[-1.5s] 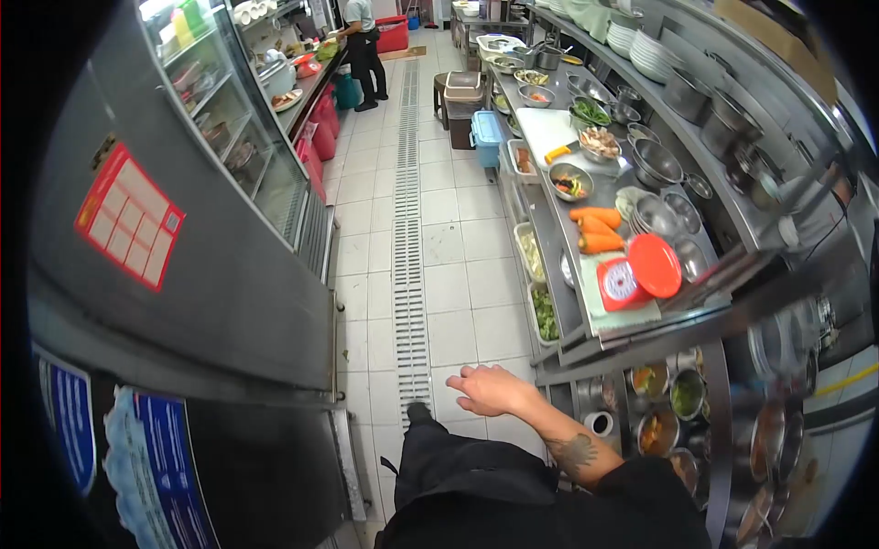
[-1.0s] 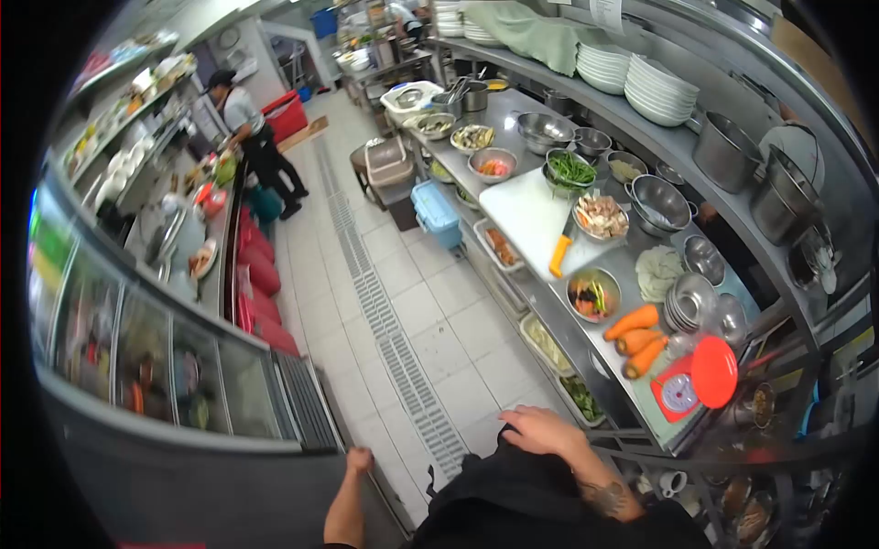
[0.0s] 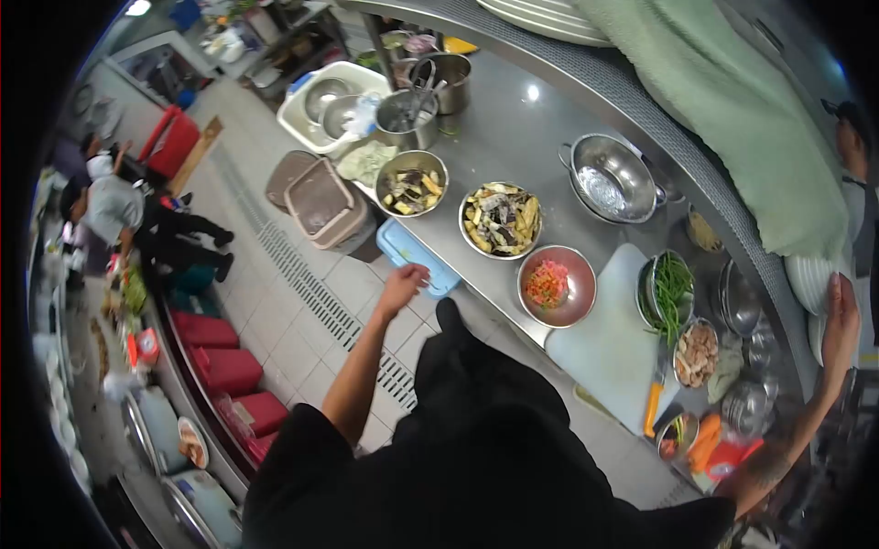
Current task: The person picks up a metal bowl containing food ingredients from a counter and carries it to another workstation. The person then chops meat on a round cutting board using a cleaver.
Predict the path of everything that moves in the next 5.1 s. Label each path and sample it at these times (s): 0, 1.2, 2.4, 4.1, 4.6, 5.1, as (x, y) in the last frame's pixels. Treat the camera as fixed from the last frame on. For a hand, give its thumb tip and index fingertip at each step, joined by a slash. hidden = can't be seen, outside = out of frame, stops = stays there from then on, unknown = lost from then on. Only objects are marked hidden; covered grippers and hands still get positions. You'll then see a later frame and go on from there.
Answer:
large steel bowl of minced meat and chili: (556, 285) (556, 285) (556, 285) (556, 285) (558, 285) (584, 327)
steel bowl heaped with eggplant: (501, 220) (501, 220) (501, 212) (476, 217) stops
left hand: (422, 272)/(429, 272) (454, 239)/(459, 243) (474, 213)/(478, 216) (444, 256)/(444, 256) (530, 290)/(523, 287) (545, 332)/(541, 335)
right hand: (840, 279)/(845, 268) (853, 287)/(864, 269) (853, 365)/(870, 348) (693, 419)/(694, 419) (739, 413)/(740, 417) (750, 431)/(747, 429)

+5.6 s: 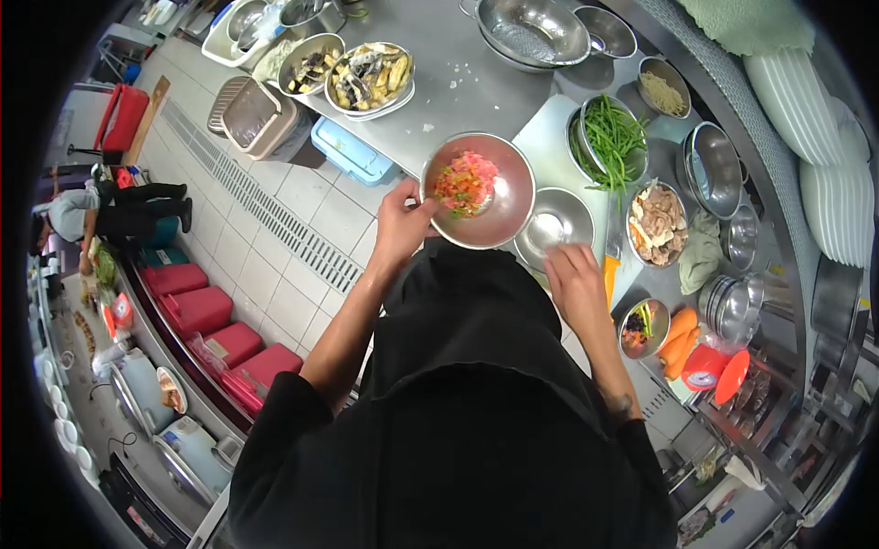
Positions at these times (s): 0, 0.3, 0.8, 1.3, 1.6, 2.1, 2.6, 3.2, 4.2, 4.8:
large steel bowl of minced meat and chili: (478, 189) (515, 222) (516, 224) (531, 228) (510, 212) (441, 193) (512, 207) (492, 210) stops
handful of minced meat and chili: hidden hidden (551, 228) (580, 223) (599, 230) (550, 232) stops
left hand: (434, 197)/(427, 203) (466, 217)/(457, 218) (475, 218)/(463, 220) (491, 221)/(478, 221) (468, 208)/(455, 210) (401, 205)/(392, 209) (468, 213)/(459, 216) (448, 218)/(441, 219) stops
right hand: (552, 268)/(550, 254) (514, 231)/(502, 205) (538, 227)/(538, 208) (568, 219)/(572, 204) (602, 224)/(604, 211) (624, 229)/(628, 220) (529, 219)/(528, 209) (592, 219)/(600, 209) (539, 219)/(535, 199) (626, 212)/(632, 203)

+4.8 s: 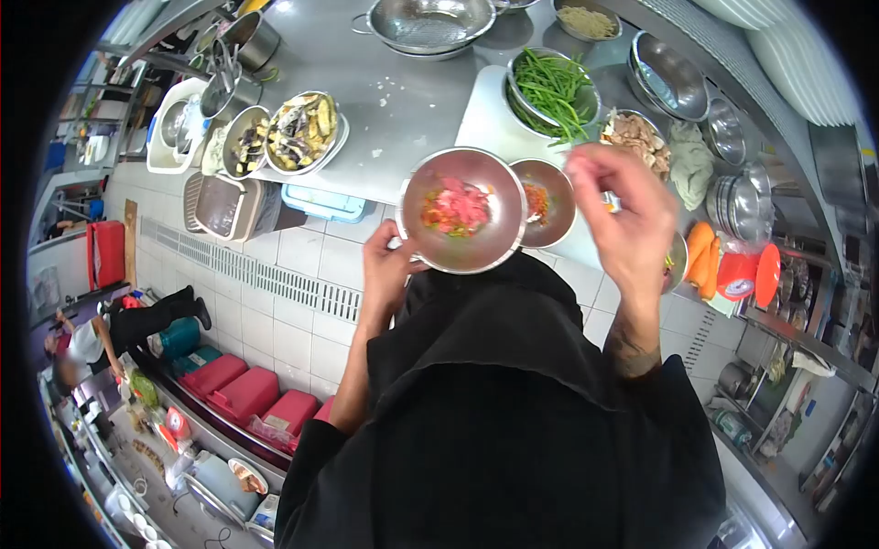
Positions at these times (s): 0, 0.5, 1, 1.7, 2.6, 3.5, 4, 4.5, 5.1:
large steel bowl of minced meat and chili: (461, 210) (403, 194) (394, 132) (387, 129) (387, 129) (388, 145) (325, 132) (276, 137) (392, 133)
left hand: (418, 233)/(409, 240) (371, 226)/(361, 233) (394, 178)/(396, 176) (391, 227)/(395, 226) (378, 230)/(383, 228) (330, 207)/(339, 205) (247, 168)/(259, 161) (214, 168)/(225, 157) (259, 232)/(267, 226)
right hand: (572, 167)/(575, 155) (577, 191)/(578, 182) (511, 202)/(514, 194) (504, 181)/(502, 179) (432, 130)/(440, 116) (445, 143)/(456, 147) (382, 117)/(394, 122) (323, 114)/(331, 106) (438, 122)/(449, 121)

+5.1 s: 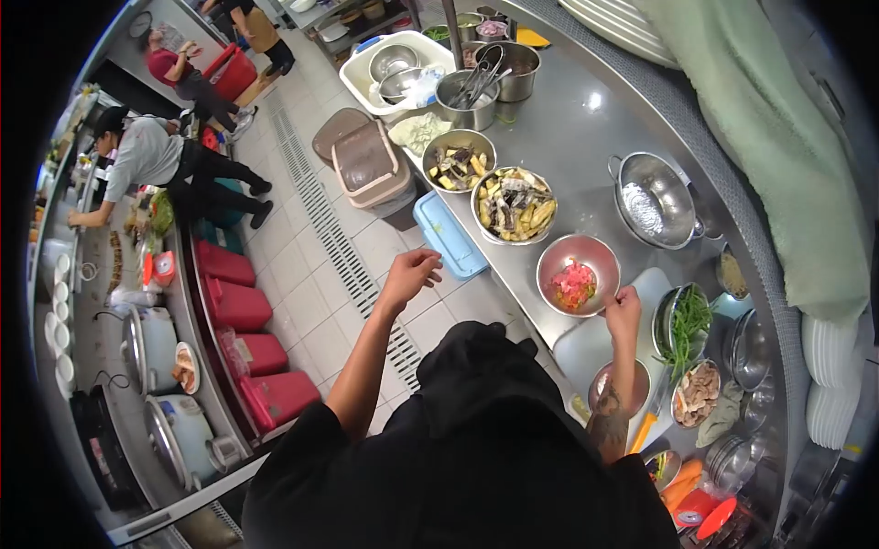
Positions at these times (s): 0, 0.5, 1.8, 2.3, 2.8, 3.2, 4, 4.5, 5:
large steel bowl of minced meat and chili: (578, 274) (578, 274) (578, 274) (578, 274) (578, 274) (578, 274) (580, 284) (567, 220) (520, 189)
steel bowl partly filled with eggplant: (459, 161) (459, 161) (444, 159) (454, 155) (427, 146) (428, 151) (460, 149) (468, 144) (468, 144)
eggplant strip: hidden hidden (460, 185) (475, 178) (444, 177) (443, 184) (507, 193) (507, 193) hidden
left hand: (434, 255)/(440, 254) (432, 179)/(432, 181) (421, 174)/(424, 169) (433, 172)/(432, 174) (398, 161)/(394, 164) (398, 171)/(393, 173) (436, 170)/(434, 172) (428, 175)/(431, 184) (462, 153)/(466, 163)
right hand: (609, 291)/(615, 296) (615, 306)/(623, 308) (591, 311)/(601, 319) (597, 296)/(610, 301) (460, 173)/(461, 166) (452, 173)/(457, 171) (593, 311)/(596, 319) (588, 253)/(589, 264) (559, 224)/(566, 237)

